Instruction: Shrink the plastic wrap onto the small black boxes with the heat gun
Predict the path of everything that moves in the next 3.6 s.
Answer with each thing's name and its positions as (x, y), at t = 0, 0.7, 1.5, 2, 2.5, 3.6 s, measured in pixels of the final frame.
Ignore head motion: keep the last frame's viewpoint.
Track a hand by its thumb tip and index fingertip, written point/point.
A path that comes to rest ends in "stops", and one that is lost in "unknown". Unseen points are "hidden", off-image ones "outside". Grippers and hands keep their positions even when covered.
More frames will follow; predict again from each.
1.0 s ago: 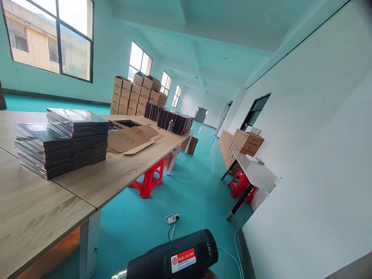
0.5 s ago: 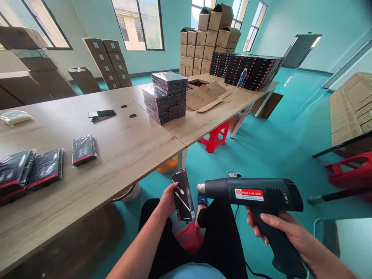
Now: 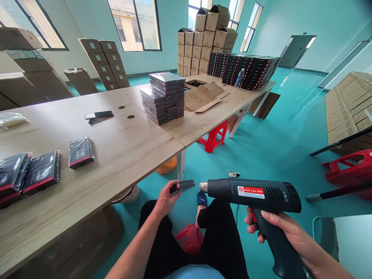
black heat gun: (262, 198) (253, 189) (237, 190) (226, 186) (221, 185) (233, 188)
small black box in plastic wrap: (183, 185) (181, 188) (179, 190) (174, 188) (172, 185) (171, 189)
left hand: (180, 191)/(180, 185) (177, 192)/(180, 186) (176, 194)/(181, 187) (173, 193)/(181, 185) (173, 190)/(178, 183) (172, 194)/(180, 186)
right hand: (259, 209)/(246, 210) (251, 203)/(243, 204) (235, 207)/(229, 210) (224, 204)/(221, 209) (224, 203)/(219, 205) (230, 209)/(225, 210)

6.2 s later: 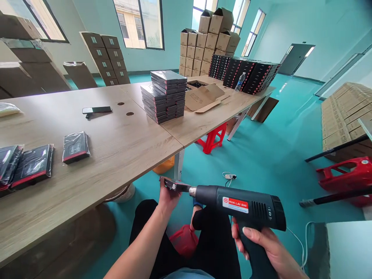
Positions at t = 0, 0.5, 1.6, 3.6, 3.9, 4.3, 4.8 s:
black heat gun: (245, 208) (250, 215) (231, 195) hidden (233, 199) (240, 190) (221, 184)
small black box in plastic wrap: (176, 185) (174, 190) (167, 203) hidden hidden (180, 198) (179, 202)
left hand: (165, 177)/(171, 179) (167, 180)/(172, 178) (168, 185)/(180, 184) unknown
right hand: (240, 225)/(230, 222) (255, 232)/(244, 231) (228, 210)/(223, 210) unknown

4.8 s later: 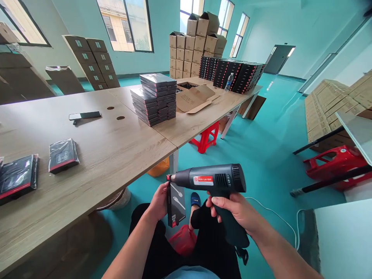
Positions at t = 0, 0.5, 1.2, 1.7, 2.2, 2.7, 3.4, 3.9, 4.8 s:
black heat gun: (215, 181) (212, 203) (219, 205) (234, 196) (227, 208) (223, 218) (215, 210) (215, 208) (231, 196)
small black box in plastic wrap: (176, 201) (171, 196) (167, 195) (164, 194) (168, 191) (162, 204) (168, 193) stops
right hand: (213, 194)/(209, 198) (213, 219)/(212, 222) (219, 224)/(213, 224) (231, 210)/(224, 209) (229, 222)/(224, 222) (229, 236)/(224, 236) (220, 229)/(219, 231) (211, 225)/(207, 228) (229, 214)/(223, 213)

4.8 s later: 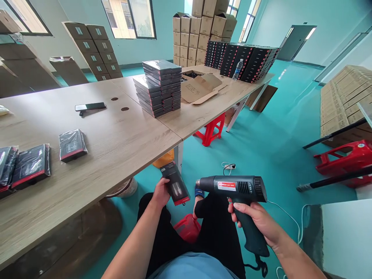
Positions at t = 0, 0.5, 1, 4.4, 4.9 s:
black heat gun: (237, 188) (224, 182) (222, 178) hidden (233, 181)
small black box in plastic wrap: (175, 184) (176, 180) (176, 181) (162, 159) (175, 176)
left hand: (170, 180)/(172, 175) (178, 186)/(179, 177) (175, 187)/(176, 177) (148, 150)/(162, 144) (171, 161)/(180, 160)
right hand: (234, 205)/(228, 204) (222, 196)/(217, 196) (217, 194)/(215, 198) unknown

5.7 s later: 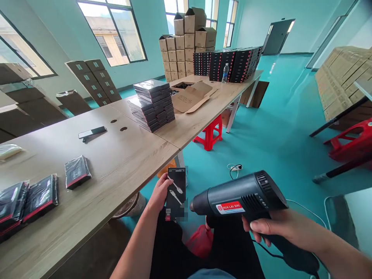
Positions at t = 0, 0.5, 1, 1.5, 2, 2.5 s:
black heat gun: (241, 201) (236, 179) (228, 181) (230, 194) (228, 214) (259, 202)
small black box in plastic wrap: (176, 194) (182, 192) (179, 196) (170, 204) (176, 203) (158, 189)
left hand: (174, 179)/(175, 173) (181, 182)/(179, 175) (175, 184)/(176, 182) (164, 185)/(181, 182) (169, 184)/(182, 182) (144, 174)/(159, 166)
right hand: (247, 215)/(241, 216) (230, 193)/(222, 192) (230, 201)/(226, 201) (237, 216)/(230, 216) (240, 232)/(235, 233) (258, 221)/(246, 216)

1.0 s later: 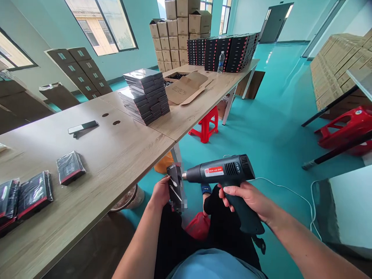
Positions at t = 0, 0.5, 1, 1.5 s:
black heat gun: (224, 172) (226, 184) (223, 202) (253, 190)
small black box in plastic wrap: (176, 188) (168, 196) (174, 195) (154, 182)
left hand: (172, 177)/(173, 175) (161, 179)/(178, 176) (166, 178)/(179, 176) (140, 167)/(155, 160)
right hand: (225, 190)/(221, 191) (232, 204)/(225, 204) (235, 218)/(230, 219) (252, 207)/(240, 204)

